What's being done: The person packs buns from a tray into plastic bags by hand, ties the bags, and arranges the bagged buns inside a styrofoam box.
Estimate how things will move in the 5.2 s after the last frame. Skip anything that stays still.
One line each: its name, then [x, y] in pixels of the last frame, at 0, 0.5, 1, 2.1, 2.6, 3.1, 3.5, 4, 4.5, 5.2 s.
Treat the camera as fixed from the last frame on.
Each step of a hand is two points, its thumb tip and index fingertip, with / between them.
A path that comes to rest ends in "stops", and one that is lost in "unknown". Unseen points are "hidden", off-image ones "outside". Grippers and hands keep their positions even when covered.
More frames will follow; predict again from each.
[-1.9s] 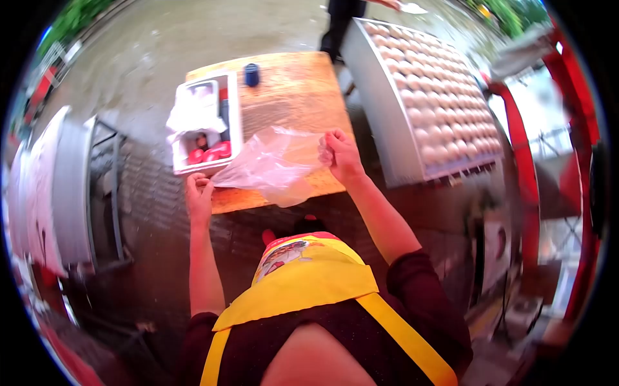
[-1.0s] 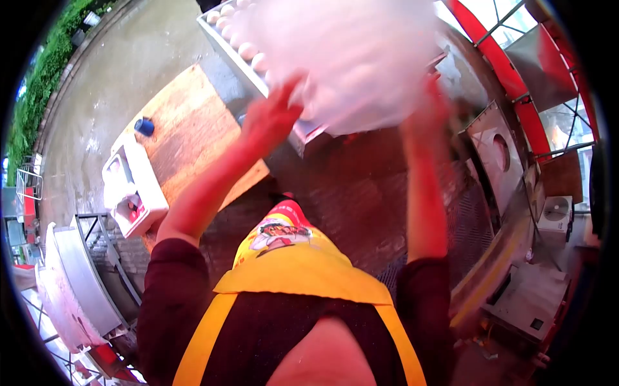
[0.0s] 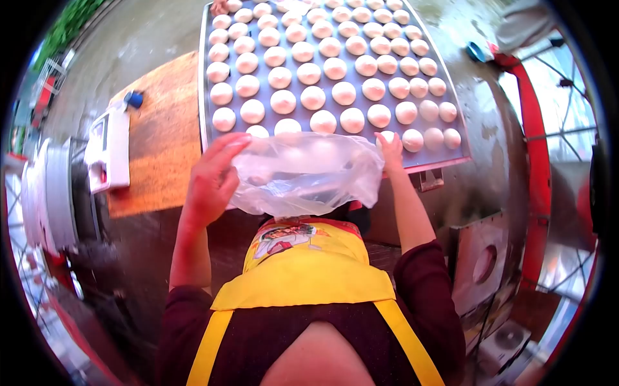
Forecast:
clear plastic bag: [305, 174] [386, 167] [431, 158] [427, 135] [425, 124] [430, 122] [423, 133] [423, 134] [422, 133] [408, 143]
round white bun: [387, 141] [384, 136] [407, 150] hidden hidden hidden hidden hidden hidden hidden
round white bun: [413, 140] [413, 140] [413, 140] [426, 154] hidden hidden hidden hidden hidden hidden
round white bun: [433, 139] [433, 139] [433, 139] [438, 162] hidden hidden hidden hidden hidden hidden
round white bun: [452, 138] [452, 138] [452, 138] [452, 138] [452, 138] [448, 129] [411, 137] hidden hidden hidden
round white bun: [448, 112] [448, 112] [448, 112] [448, 112] [448, 112] [445, 110] [401, 137] hidden hidden hidden
round white bun: [428, 111] [428, 111] [428, 111] [428, 111] [428, 111] [428, 111] [428, 111] [425, 106] [412, 133] hidden
round white bun: [406, 113] [406, 113] [406, 113] [406, 113] [406, 113] [406, 113] [406, 113] [406, 112] [411, 147] hidden
left hand: [225, 155]/[245, 124] [344, 175]/[348, 133] [411, 165]/[426, 130] [409, 147]/[409, 110] [410, 140]/[395, 106] [421, 143]/[403, 105] [414, 150]/[392, 113] [407, 145]/[388, 108] [405, 143]/[388, 109] [380, 151]/[380, 156]
right hand: [372, 143]/[384, 121] [379, 146]/[379, 135] [409, 151]/[399, 143] [438, 153]/[423, 147] [446, 135]/[450, 115] [445, 120]/[444, 100] [410, 142]/[389, 130] [411, 120]/[416, 101] [427, 144]/[408, 122] [435, 113]/[437, 110]

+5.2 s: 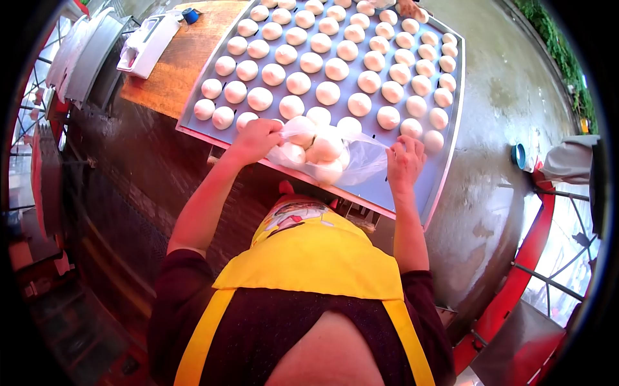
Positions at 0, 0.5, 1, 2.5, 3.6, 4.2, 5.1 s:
clear plastic bag: [324, 152] [362, 170] [380, 175] [374, 167] [370, 169] stops
left hand: [277, 138]/[277, 143] [348, 158]/[351, 156] [399, 183]/[410, 154] [384, 152]/[390, 148] [365, 168]/[362, 167] [390, 160]/[390, 157] [386, 157]/[388, 155]
right hand: [388, 149]/[391, 147] [401, 162]/[405, 138] [407, 171]/[416, 162] [391, 142]/[388, 140] [404, 164]/[408, 164] [394, 161]/[392, 158] [388, 154]/[384, 148]

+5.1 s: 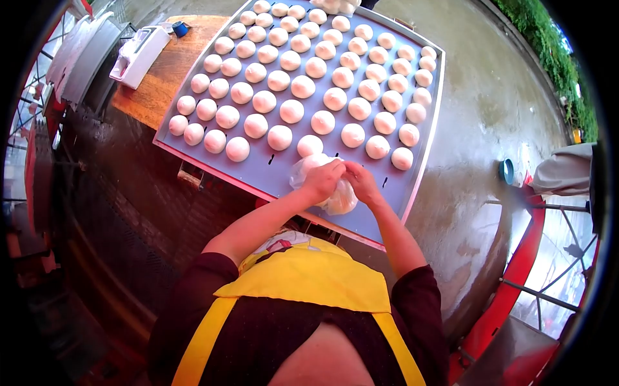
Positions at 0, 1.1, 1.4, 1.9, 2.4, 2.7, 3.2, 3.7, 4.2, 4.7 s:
clear plastic bag: [327, 186] [354, 193] [378, 195] [375, 197] [375, 190] stops
tied bag of buns: [336, 5] [336, 5] [336, 5] [336, 5] [336, 5] [336, 5] [336, 5] [336, 5] [120, 44] [123, 42]
left hand: [339, 177]/[341, 174] [355, 199]/[348, 168] [367, 201]/[367, 171] [227, 181]/[229, 177] [169, 180]/[172, 182] [153, 205]/[155, 208] [113, 185]/[115, 188] [101, 90]/[102, 92] [128, 39]/[127, 37] [123, 35]/[122, 36]
right hand: [343, 173]/[340, 167] [367, 204]/[379, 191] [384, 215]/[404, 197] [372, 196]/[385, 177] [220, 169]/[220, 155] [184, 153]/[180, 141] [146, 140]/[147, 139] [127, 112]/[130, 113] [126, 103]/[128, 104] [130, 75]/[132, 76]

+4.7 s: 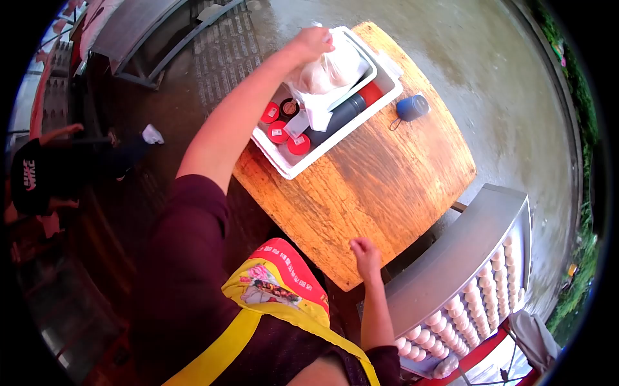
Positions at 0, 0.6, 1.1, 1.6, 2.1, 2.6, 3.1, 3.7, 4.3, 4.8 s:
tied bag of buns: [325, 71] [248, 114] [296, 133] [296, 132] [297, 134] [301, 138] [295, 134] [303, 129] [296, 127] [296, 127]
stack of white plastic bags: [311, 101] [312, 72] [313, 74] [313, 74] [314, 73] [398, 41] [441, 169] [418, 334] [398, 381] [452, 292]
left hand: [333, 48]/[327, 46] [236, 85]/[232, 86] [284, 147]/[284, 144] [282, 153]/[284, 147] [277, 154]/[283, 145] [288, 147]/[294, 140] [280, 171]/[296, 149] [320, 236]/[329, 212] [414, 383]/[434, 369] [395, 348]/[397, 337]
right hand: [351, 241]/[353, 241] [326, 81]/[332, 78] [336, 75]/[346, 68] [333, 67]/[347, 59] [325, 64]/[336, 57] [433, 19]/[435, 16] [490, 178]/[493, 174] [450, 349]/[454, 346] outside/[426, 382] [459, 325]/[467, 323]

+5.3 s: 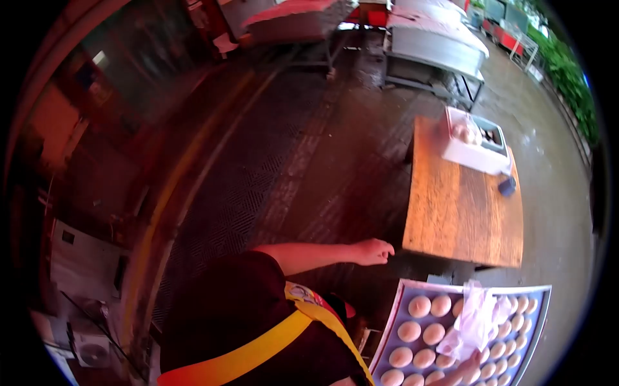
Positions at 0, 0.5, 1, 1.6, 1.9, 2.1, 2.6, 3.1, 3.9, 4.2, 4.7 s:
left hand: [385, 261]/[390, 255] [371, 345]/[366, 348] outside outside outside outside outside outside outside outside outside
right hand: [472, 350]/[474, 350] [436, 372]/[440, 370] outside outside outside outside outside outside outside outside outside

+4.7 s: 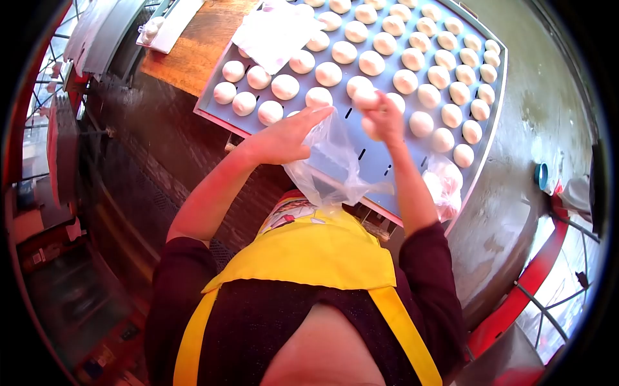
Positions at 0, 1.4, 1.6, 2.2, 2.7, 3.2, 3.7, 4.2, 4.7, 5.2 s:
clear plastic bag: [329, 164] [373, 129] [380, 135] [334, 118] [329, 121] [313, 134] [311, 127] [321, 128] [313, 125] [306, 125]
round white bun: [394, 104] [408, 128] [363, 119] hidden hidden hidden hidden hidden hidden hidden
round white bun: [421, 124] [432, 133] [366, 132] hidden hidden hidden hidden hidden hidden hidden
round white bun: [359, 86] [359, 86] [359, 86] [354, 86] [334, 118] hidden hidden hidden hidden hidden
round white bun: [319, 99] [319, 99] [319, 99] [319, 99] [319, 99] [310, 97] [329, 76] hidden hidden hidden
round white bun: [295, 122] [295, 122] [295, 122] [295, 122] [295, 122] [295, 122] [328, 85] hidden hidden hidden
left hand: [303, 145]/[332, 110] [347, 128]/[369, 88] [341, 129]/[366, 90] [302, 119]/[319, 80] [301, 121]/[315, 91] [312, 169]/[314, 170] [298, 149]/[312, 118] [286, 123]/[289, 92] [269, 111]/[266, 83] [313, 120]/[324, 88]
right hand: [370, 114]/[375, 94] [435, 128]/[419, 114] [347, 137]/[353, 121] [360, 101]/[347, 77] [335, 124]/[339, 117] [309, 108]/[310, 88] [328, 86]/[328, 78] [331, 156]/[337, 122] [381, 130]/[380, 132] [326, 118]/[330, 99]

